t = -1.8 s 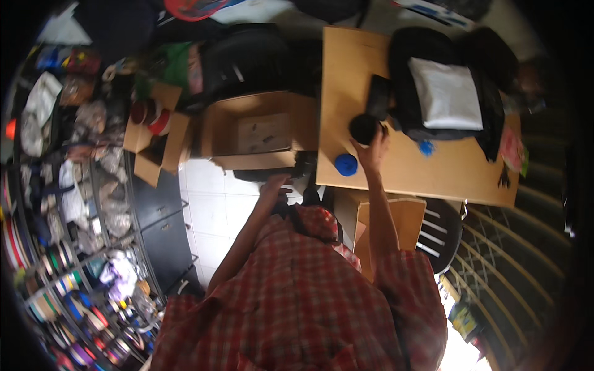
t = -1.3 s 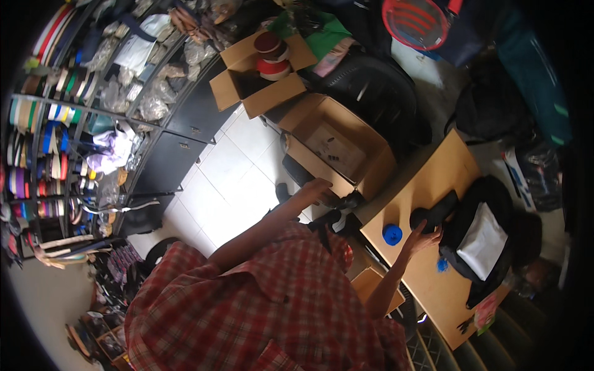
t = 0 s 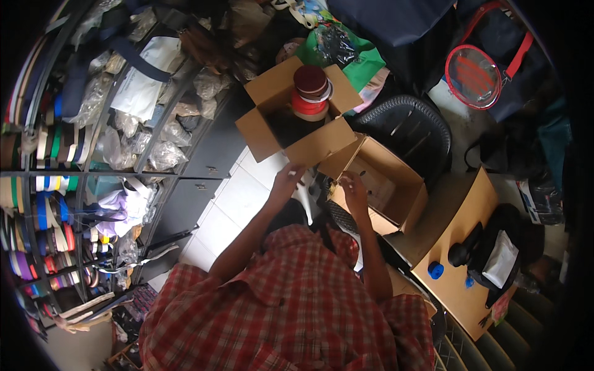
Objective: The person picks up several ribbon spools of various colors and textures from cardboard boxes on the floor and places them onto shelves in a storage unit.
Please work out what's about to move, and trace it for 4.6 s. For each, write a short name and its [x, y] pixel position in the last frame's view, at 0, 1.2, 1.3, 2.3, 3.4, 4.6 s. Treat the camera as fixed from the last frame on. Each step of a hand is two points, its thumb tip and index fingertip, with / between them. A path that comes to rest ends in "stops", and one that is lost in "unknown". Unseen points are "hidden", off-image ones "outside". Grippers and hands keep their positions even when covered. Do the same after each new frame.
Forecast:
maroon ribbon roll: [310, 79] [320, 137] [323, 153] [441, 241] [441, 247] [441, 247]
brown ribbon roll: hidden [312, 84] [312, 84] [312, 84] [309, 85] [331, 164]
left hand: [302, 171]/[303, 165] [306, 116]/[319, 114] [316, 140]/[326, 134] [366, 188]/[365, 192] [324, 118]/[321, 99] [326, 141]/[339, 148]
right hand: [344, 180]/[346, 174] [341, 174]/[346, 168] [341, 169]/[345, 162] [437, 242]/[436, 238] [410, 212]/[407, 209] [338, 161]/[350, 152]

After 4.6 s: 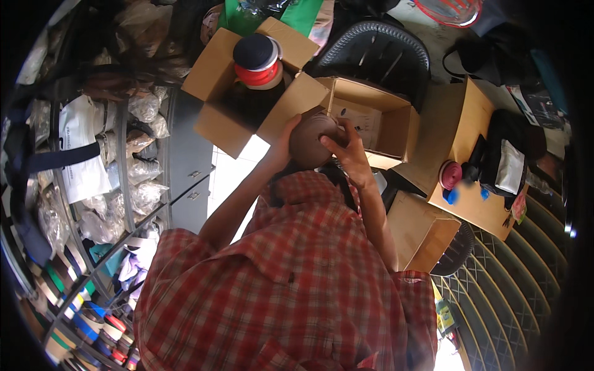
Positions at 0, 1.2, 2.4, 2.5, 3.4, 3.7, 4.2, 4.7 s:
brown ribbon roll: [314, 141] [345, 232] [450, 186] [448, 183] [462, 197] stops
navy ribbon roll: [254, 51] [254, 51] [254, 51] [254, 51] [254, 51] [253, 52] [266, 48] [275, 112]
left hand: [299, 119]/[315, 117] [340, 214]/[346, 206] [415, 213]/[408, 203] [413, 213]/[407, 205] [316, 150]/[312, 142] [275, 72]/[256, 51] [273, 58]/[251, 34] [259, 118]/[258, 99]
right hand: [321, 139]/[330, 120] [347, 241]/[366, 218] [452, 192]/[456, 188] [451, 190]/[456, 187] [454, 176]/[461, 176] [398, 180]/[406, 175] [375, 195]/[382, 190] [304, 131]/[309, 115]

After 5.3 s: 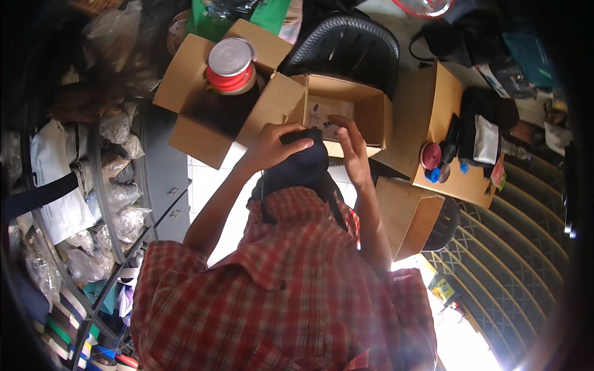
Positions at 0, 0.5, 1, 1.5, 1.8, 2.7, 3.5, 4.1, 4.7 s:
navy ribbon roll: [297, 164] [362, 175] [393, 181] [408, 181] [387, 208] [418, 205] [432, 161] stops
left hand: [311, 142]/[304, 132] [370, 161]/[360, 152] [393, 156]/[382, 153] [402, 143]/[396, 141] [382, 170]/[377, 164] [414, 173]/[410, 171] [435, 141]/[427, 137] [419, 140]/[416, 137] [267, 147]/[268, 142]
right hand: [340, 127]/[335, 120] [394, 161]/[393, 154] [408, 164]/[401, 160] [404, 183]/[419, 152] [374, 207]/[400, 171] [411, 205]/[430, 192] [431, 168]/[431, 164] [432, 172]/[428, 167] [434, 147]/[435, 143]

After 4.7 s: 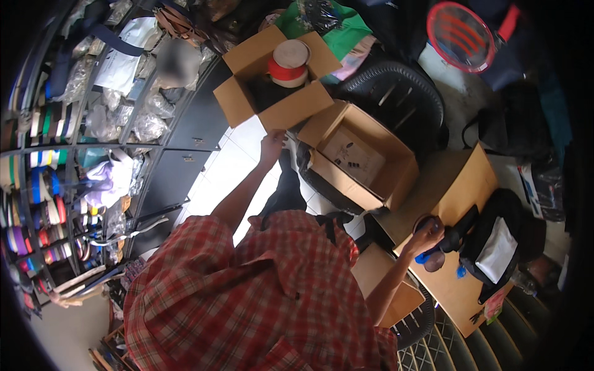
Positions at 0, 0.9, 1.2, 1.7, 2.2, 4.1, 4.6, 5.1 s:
white ribbon roll: [291, 54] [299, 56] [280, 64] [254, 95] [266, 113] [299, 212] [311, 229] [307, 246]
piece of clear tape: hidden hidden hidden hidden hidden [459, 246] [392, 187] [370, 198]
left hand: [280, 135]/[285, 133] [302, 77]/[314, 50] [281, 70]/[298, 62] [246, 90]/[268, 97] [263, 106]/[272, 98] [310, 209]/[307, 185] [308, 196]/[316, 183] [309, 214]/[326, 190]
right hand: [434, 219]/[438, 218] [321, 210]/[327, 210] [316, 173]/[324, 171] [275, 98]/[285, 99] [308, 131]/[306, 130] [461, 244]/[451, 233] [320, 225]/[404, 185] [319, 228]/[387, 189]

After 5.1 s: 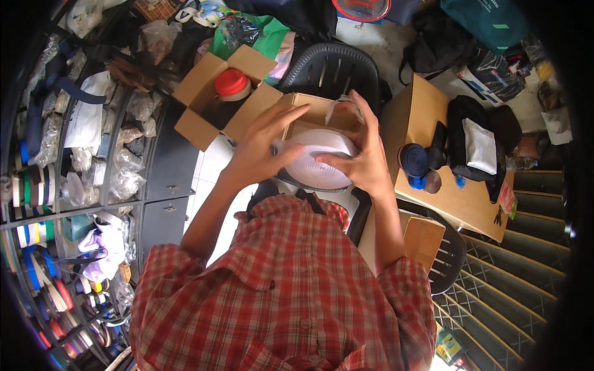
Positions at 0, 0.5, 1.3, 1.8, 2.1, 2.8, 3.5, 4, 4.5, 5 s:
white ribbon roll: [320, 159] [327, 151] [337, 131] [336, 126] [328, 136] [272, 122] [198, 104] [198, 102] [191, 114] [189, 122]
piece of clear tape: [344, 105] [379, 91] [426, 97] [422, 88] [387, 70] [322, 46] [234, 35] [255, 58] [197, 80] [196, 98]
left hand: [307, 141]/[310, 120] [320, 126]/[328, 113] [317, 110]/[311, 105] [313, 113]/[316, 98] [307, 108]/[319, 95] [266, 103]/[272, 83] [194, 91]/[201, 76] [192, 102]/[185, 82] [192, 114]/[193, 91] [192, 125]/[190, 100]
right hand: [320, 156]/[352, 90] [328, 136]/[384, 78] [348, 124]/[425, 86] [356, 125]/[419, 75] [342, 131]/[396, 68] [281, 103]/[327, 41] [202, 87]/[245, 31] [218, 84]/[266, 56] [192, 79]/[198, 77] [195, 98]/[197, 94]

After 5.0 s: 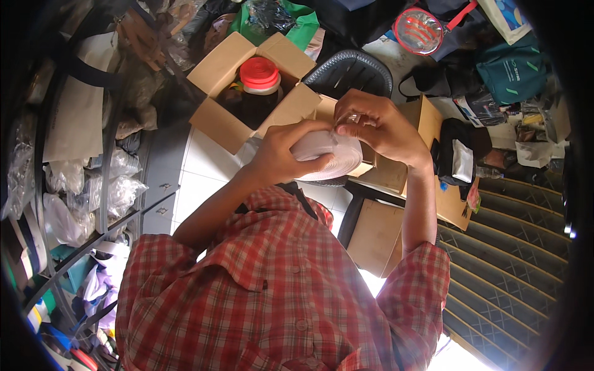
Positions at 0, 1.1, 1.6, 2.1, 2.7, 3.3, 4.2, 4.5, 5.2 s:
white ribbon roll: [327, 155] [315, 150] [330, 156] [384, 193] [424, 171] [407, 141] [424, 146] stops
left hand: [330, 159]/[329, 127] [320, 160]/[317, 132] [319, 159]/[323, 141] [373, 181]/[376, 161] [400, 180]/[397, 172] [372, 181]/[368, 176] [264, 87]/[258, 91] [244, 76]/[236, 86] [255, 72]/[247, 73]
right hand: [341, 129]/[343, 125] [327, 150]/[330, 127] [324, 155]/[329, 131] [387, 181]/[388, 169] [432, 172]/[430, 170] [416, 142]/[420, 147] [353, 147]/[354, 143] [343, 148]/[342, 145] [323, 130]/[324, 129]

